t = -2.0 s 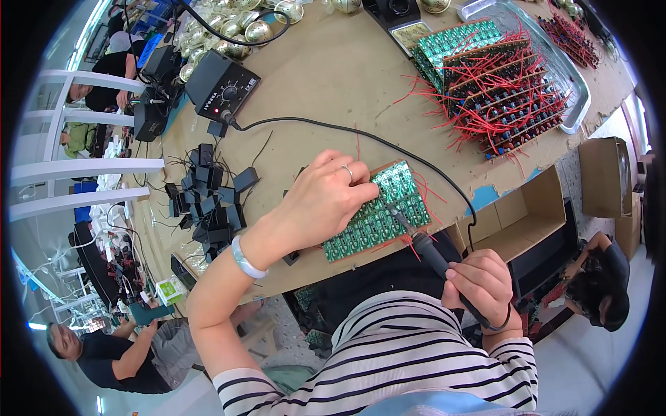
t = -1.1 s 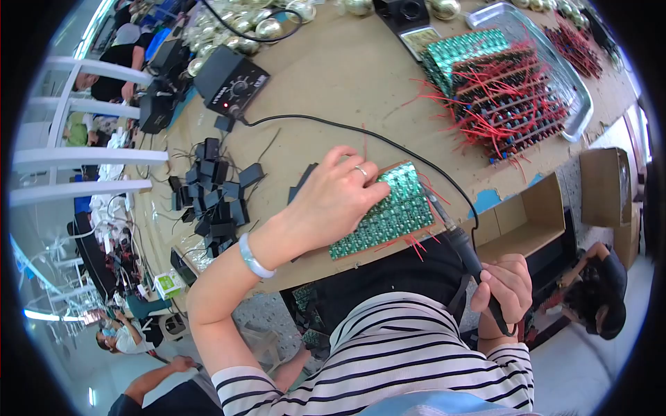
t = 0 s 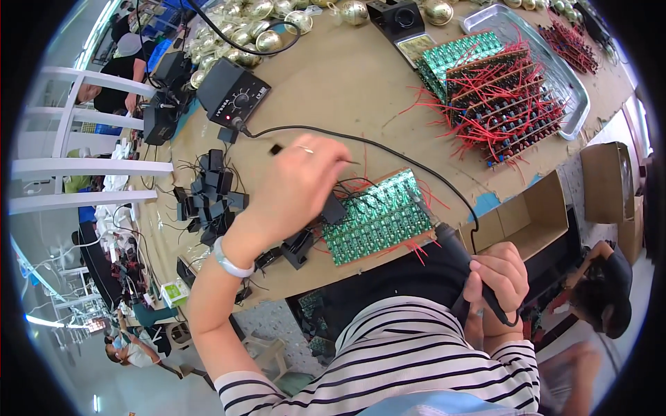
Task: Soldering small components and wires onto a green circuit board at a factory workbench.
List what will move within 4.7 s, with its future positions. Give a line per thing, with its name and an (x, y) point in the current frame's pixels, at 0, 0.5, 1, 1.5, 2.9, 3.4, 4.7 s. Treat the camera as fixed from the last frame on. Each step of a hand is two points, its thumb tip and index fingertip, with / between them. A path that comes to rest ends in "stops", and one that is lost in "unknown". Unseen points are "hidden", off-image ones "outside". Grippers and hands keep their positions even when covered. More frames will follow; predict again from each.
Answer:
black plastic holder with wires: (277, 151) (327, 151) (334, 154) (331, 155) (336, 156) (355, 153) (329, 165)
left hand: (332, 162)/(336, 153) (366, 188)/(374, 178) (369, 194)/(375, 184) (371, 193)/(373, 186) (368, 196)/(375, 184) (370, 164)/(358, 151) (376, 201)/(382, 192)
right hand: (470, 265)/(475, 264) (453, 255)/(458, 254) (449, 270)/(453, 265) (463, 267)/(466, 264) (472, 265)/(476, 264) (477, 268)/(484, 266) (465, 274)/(466, 273)

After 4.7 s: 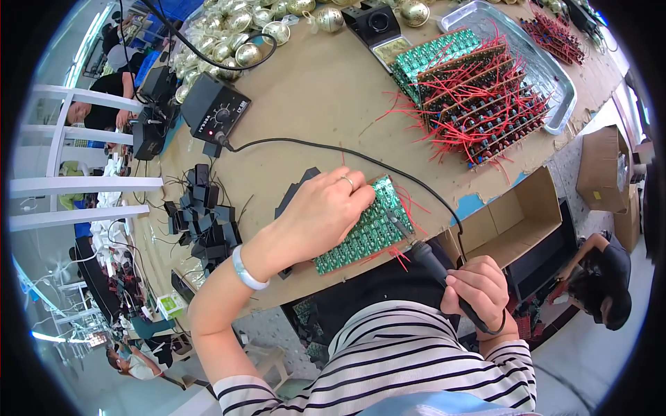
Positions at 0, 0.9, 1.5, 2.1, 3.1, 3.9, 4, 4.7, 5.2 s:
black plastic holder with wires: (311, 175) (312, 177) (304, 179) (331, 168) stops
black plastic holder with wires: (231, 233) (231, 233) (231, 233) hidden hidden (322, 157) (323, 156) (327, 153) (330, 155)
left hand: (357, 209)/(361, 200) (357, 211)/(359, 201) (352, 210)/(358, 198) (249, 204)/(238, 203) (364, 185)/(364, 181) (367, 190)/(362, 184) (368, 189)/(363, 183) (364, 190)/(362, 181) (330, 167)/(344, 142)
right hand: (449, 279)/(450, 278) (446, 291)/(450, 289) (463, 283)/(469, 279) (471, 276)/(477, 272) (456, 260)/(459, 260) (442, 260)/(444, 258) (443, 261)/(445, 259) (464, 267)/(468, 267) (465, 268)/(469, 268)

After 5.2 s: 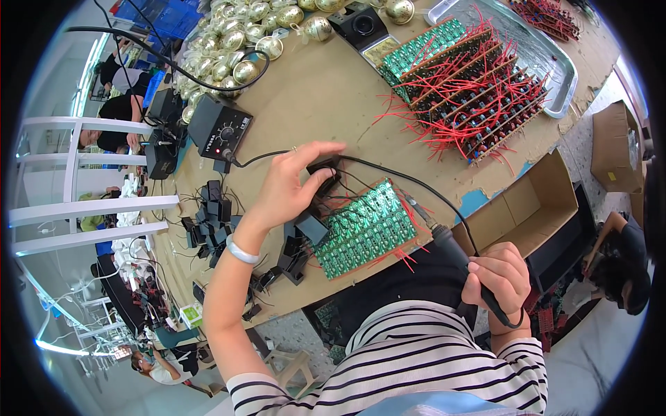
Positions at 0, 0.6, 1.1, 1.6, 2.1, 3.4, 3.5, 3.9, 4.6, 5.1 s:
black plastic holder with wires: (323, 165) (324, 164) (318, 179) (320, 178) (322, 179) (322, 177) (322, 177) (323, 177) stops
left hand: (331, 174)/(342, 149) (365, 202)/(378, 195) (364, 211)/(374, 202) (370, 210)/(372, 202) (376, 211)/(378, 205) (374, 211)/(377, 204) (374, 211)/(377, 204) (374, 209)/(376, 203) (262, 255)/(256, 241) (267, 269)/(266, 262)
right hand: (470, 265)/(473, 266) (465, 272)/(468, 271) (462, 275)/(464, 273) (459, 276)/(461, 274) (455, 278)/(456, 276) (472, 276)/(476, 276) (472, 275)/(476, 276) (473, 276)/(477, 277) (477, 273)/(484, 272) (479, 274)/(484, 274)

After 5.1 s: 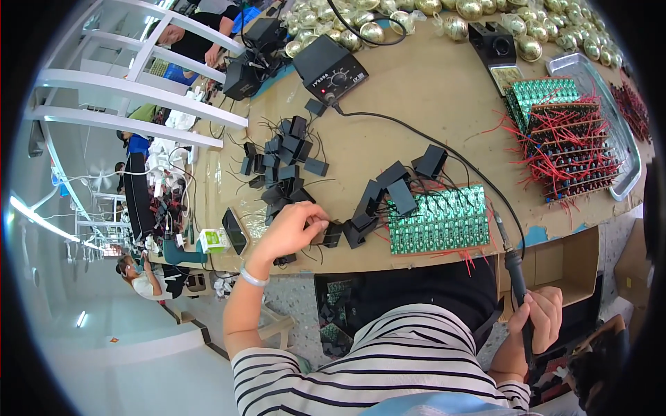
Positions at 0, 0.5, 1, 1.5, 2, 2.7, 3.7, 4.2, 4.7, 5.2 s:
left hand: (321, 223)/(322, 216) (281, 171)/(285, 168) (462, 187)/(476, 183) (456, 186)/(469, 183) (459, 192)/(474, 187) (456, 194)/(468, 188) stops
right hand: (527, 299)/(529, 301) (522, 288)/(526, 292) (519, 277)/(524, 277) (517, 272)/(523, 271) (508, 281)/(512, 278) (504, 283)/(508, 281) (512, 293)/(518, 290) (506, 283)/(509, 281) (521, 283)/(526, 281) (529, 287)/(532, 286)

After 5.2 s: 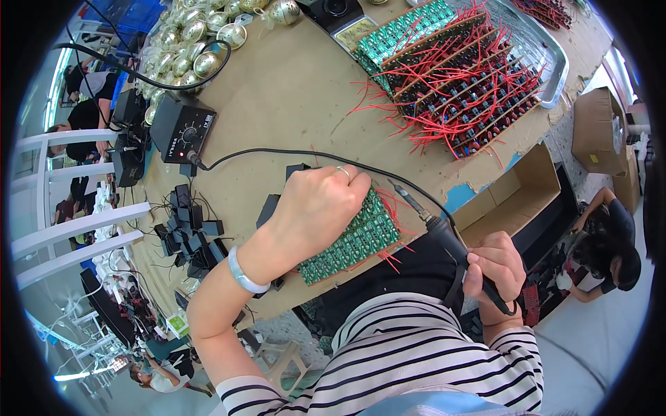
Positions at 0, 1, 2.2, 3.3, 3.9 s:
black plastic holder with wires: hidden (305, 180) (315, 158) (307, 159) (306, 177)
left hand: (348, 196)/(350, 189) (325, 201)/(342, 180) (357, 209)/(360, 200) (352, 211)/(365, 196) (274, 285)/(225, 263)
right hand: (469, 257)/(472, 257) (476, 270)/(479, 271) (445, 281)/(448, 280) (478, 288)/(483, 282) (454, 308)/(461, 298)

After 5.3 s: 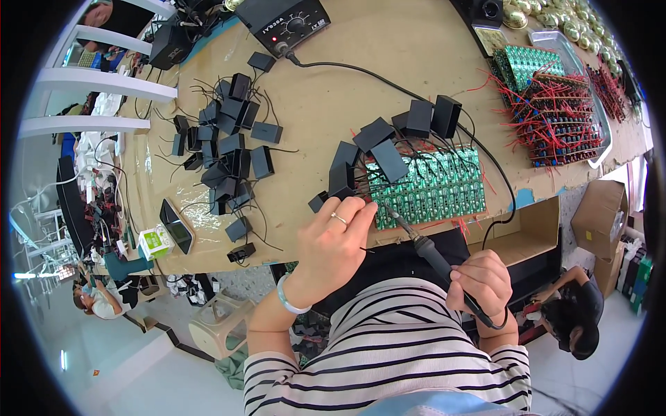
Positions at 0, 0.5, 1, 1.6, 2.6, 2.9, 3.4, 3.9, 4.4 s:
left hand: (361, 216)/(373, 208) (362, 218)/(371, 207) (359, 220)/(368, 209) (359, 249)/(367, 245) (372, 235)/(373, 225) (371, 234)/(373, 225) (370, 231)/(372, 224) (365, 227)/(365, 220) (257, 242)/(242, 233)
right hand: (450, 275)/(456, 274) (450, 293)/(454, 291) (457, 292)/(462, 289) (461, 296)/(467, 294) (448, 298)/(450, 298) (457, 311)/(470, 300) (468, 303)/(476, 299) (471, 299)/(478, 296) (485, 298)/(491, 294)

